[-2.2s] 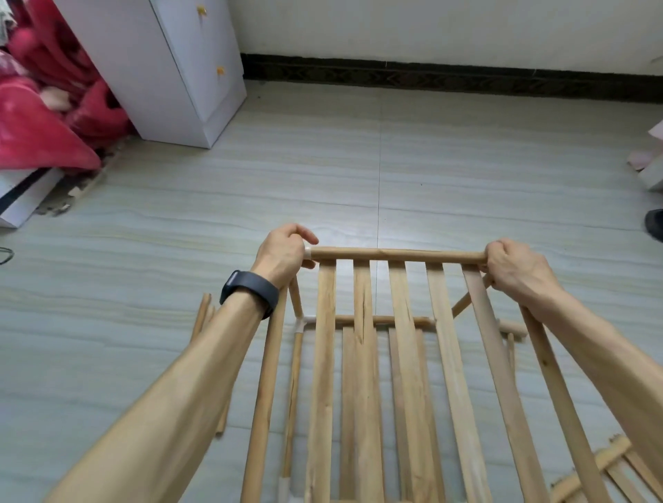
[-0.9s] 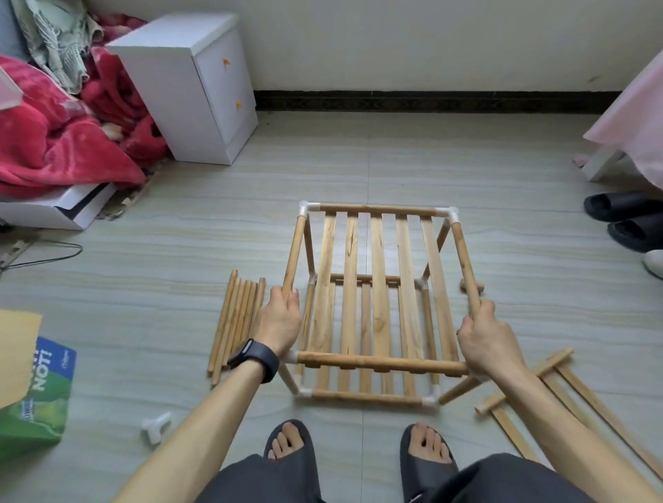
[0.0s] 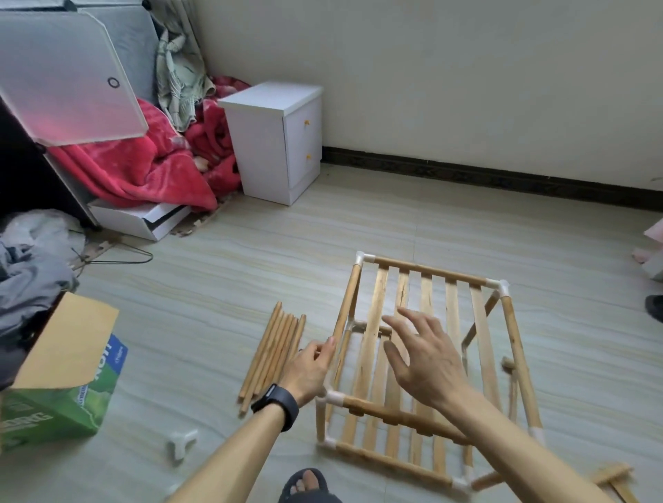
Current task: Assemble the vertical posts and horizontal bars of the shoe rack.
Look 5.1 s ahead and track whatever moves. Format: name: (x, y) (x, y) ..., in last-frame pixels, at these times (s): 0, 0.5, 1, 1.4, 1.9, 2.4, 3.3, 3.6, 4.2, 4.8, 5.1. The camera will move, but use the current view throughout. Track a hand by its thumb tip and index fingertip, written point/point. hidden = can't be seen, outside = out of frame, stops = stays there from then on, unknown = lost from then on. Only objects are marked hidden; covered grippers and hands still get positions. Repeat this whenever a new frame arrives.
slatted wooden shoe rack frame: (425, 368) (414, 353) stops
round wooden rod: (293, 348) (293, 348) (293, 344) (298, 278) (417, 255) (400, 220) (394, 211) (375, 213) (345, 208) stops
left hand: (331, 336)/(332, 360) (278, 374)/(268, 371) (288, 375)/(281, 381) (280, 306)/(285, 320) (347, 294)/(342, 295) (349, 288)/(341, 303) (362, 295)/(354, 308) (361, 297)/(353, 312) (345, 290)/(341, 308) (285, 374)/(275, 367) (280, 379)/(269, 370)
right hand: (385, 344)/(385, 316) (325, 322)/(324, 306) (326, 327)/(324, 314) (324, 336)/(324, 321) (406, 248)/(396, 261) (384, 217)/(384, 230) (383, 212)/(388, 226) (365, 217)/(374, 227) (373, 271)/(377, 265) (349, 314)/(351, 292) (349, 315)/(351, 293)

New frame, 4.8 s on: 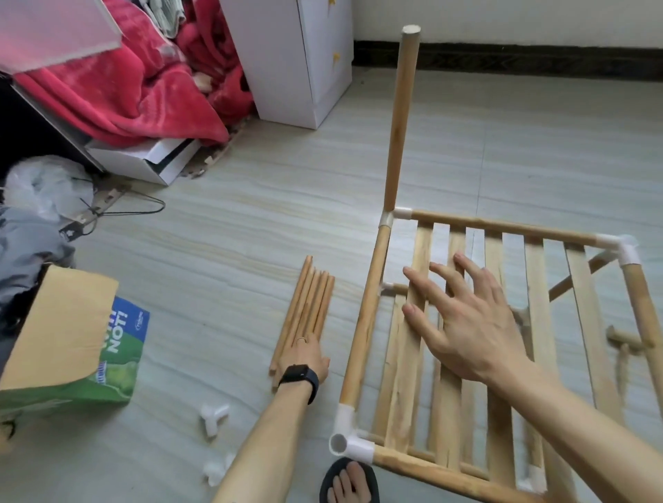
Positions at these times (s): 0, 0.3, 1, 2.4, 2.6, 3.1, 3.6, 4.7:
round wooden rod: (317, 308) (316, 312) (314, 288) outside outside outside outside outside
left hand: (323, 353)/(311, 342) (318, 356)/(304, 344) (295, 319)/(311, 330) (572, 344)/(558, 286) (571, 342)/(558, 284) (574, 347)/(557, 288) (576, 344)/(559, 284) (510, 309)/(503, 269)
right hand: (411, 304)/(411, 266) (411, 305)/(412, 267) (414, 310)/(415, 270) outside outside outside outside (558, 285)/(570, 262)

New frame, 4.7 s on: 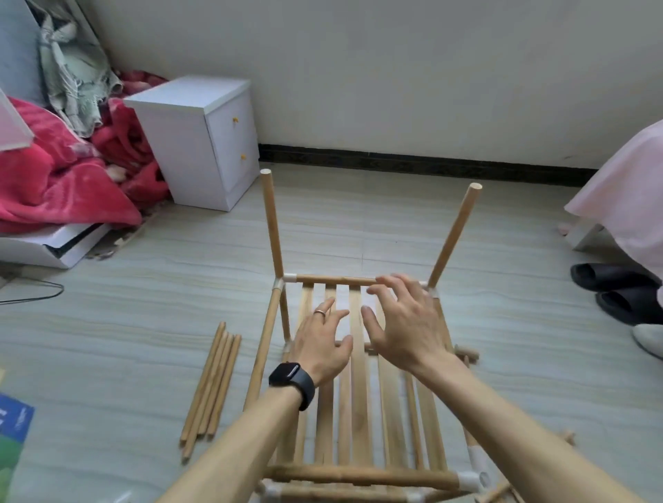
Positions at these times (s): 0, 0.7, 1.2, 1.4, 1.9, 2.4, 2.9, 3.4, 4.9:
round wooden rod: hidden (208, 372) (209, 376) (212, 361) (188, 327) (289, 352) (223, 396) (219, 403) (202, 401)
left hand: (352, 331)/(348, 305) (205, 418)/(199, 413) (218, 412)/(214, 422) (188, 379)/(196, 394) (204, 314)/(202, 331) (220, 446)/(222, 405) (247, 442)/(242, 440) (253, 451)/(245, 443) (191, 367)/(189, 358)
right hand: (367, 308)/(374, 293) (261, 350)/(268, 310) (263, 351)/(269, 314) (270, 336)/(276, 303) (210, 379)/(223, 325) (256, 372)/(264, 382) (194, 431)/(220, 444) (195, 435)/(216, 460) (243, 327)/(247, 299)

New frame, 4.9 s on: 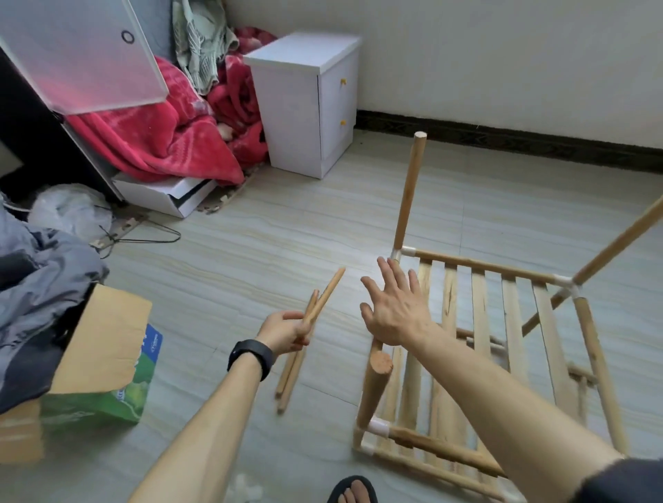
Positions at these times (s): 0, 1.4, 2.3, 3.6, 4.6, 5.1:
slatted wooden shoe rack frame: (482, 368) (482, 368) (482, 368) (482, 368) (494, 347) (486, 342)
round wooden rod: (372, 392) (372, 392) (372, 392) (372, 392) (411, 317) (401, 314)
round wooden rod: (323, 299) outside outside outside outside outside
left hand: (308, 329)/(304, 320) outside (550, 431)/(572, 386) (491, 399)/(496, 353) (401, 296)/(401, 332) (395, 335)/(389, 338)
right hand: (363, 301)/(365, 273) outside outside outside outside (548, 417)/(562, 423)

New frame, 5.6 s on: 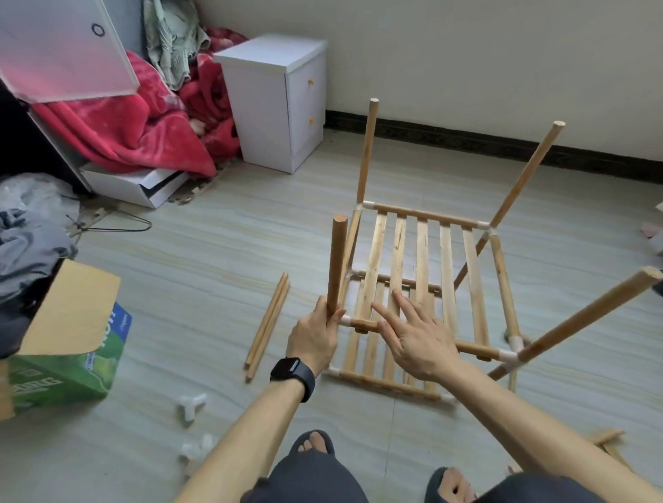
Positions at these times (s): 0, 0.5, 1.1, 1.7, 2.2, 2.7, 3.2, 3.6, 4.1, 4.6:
white plastic corner connector: (193, 454) (193, 454) (204, 442) (235, 273) (349, 185) (350, 174) (349, 188) (348, 203) (348, 209) (349, 212)
left hand: (339, 307)/(332, 306) (248, 394)/(242, 373) (216, 436)/(215, 431) (226, 258)/(225, 248) (329, 169)/(328, 148) (332, 171)/(328, 159) (340, 181)/(338, 160) (333, 197)/(340, 173) (333, 196)/(346, 179) (238, 355)/(230, 347)
right hand: (380, 320)/(375, 296) (312, 330)/(316, 282) (313, 323)/(319, 302) (344, 298)/(341, 262) (377, 181)/(362, 182) (356, 195)/(350, 188) (336, 216)/(336, 204) (338, 227)/(337, 214) (335, 232)/(340, 217) (333, 319)/(338, 279)

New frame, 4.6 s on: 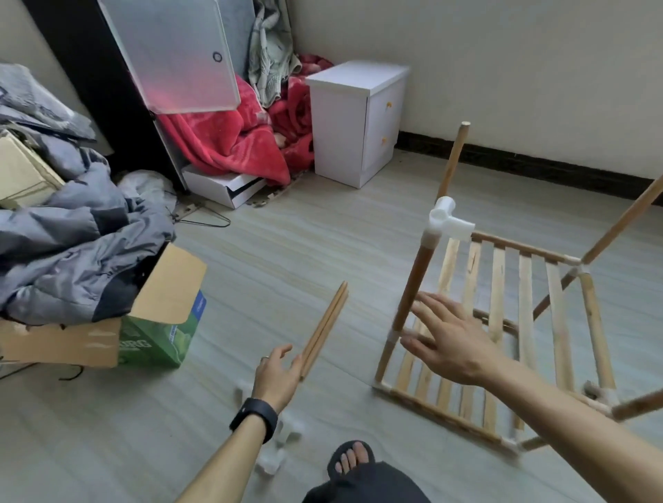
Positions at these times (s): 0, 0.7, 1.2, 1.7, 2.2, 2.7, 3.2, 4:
white plastic corner connector: (269, 460) (287, 455) (307, 470) (460, 328) outside outside outside outside
left hand: (300, 354)/(293, 346) (290, 457)/(287, 457) (311, 452)/(304, 451) (448, 306)/(448, 329) outside outside outside outside
right hand: (401, 334)/(407, 296) (402, 354)/(405, 311) (408, 369)/(404, 316) (465, 325)/(446, 305) outside outside outside outside

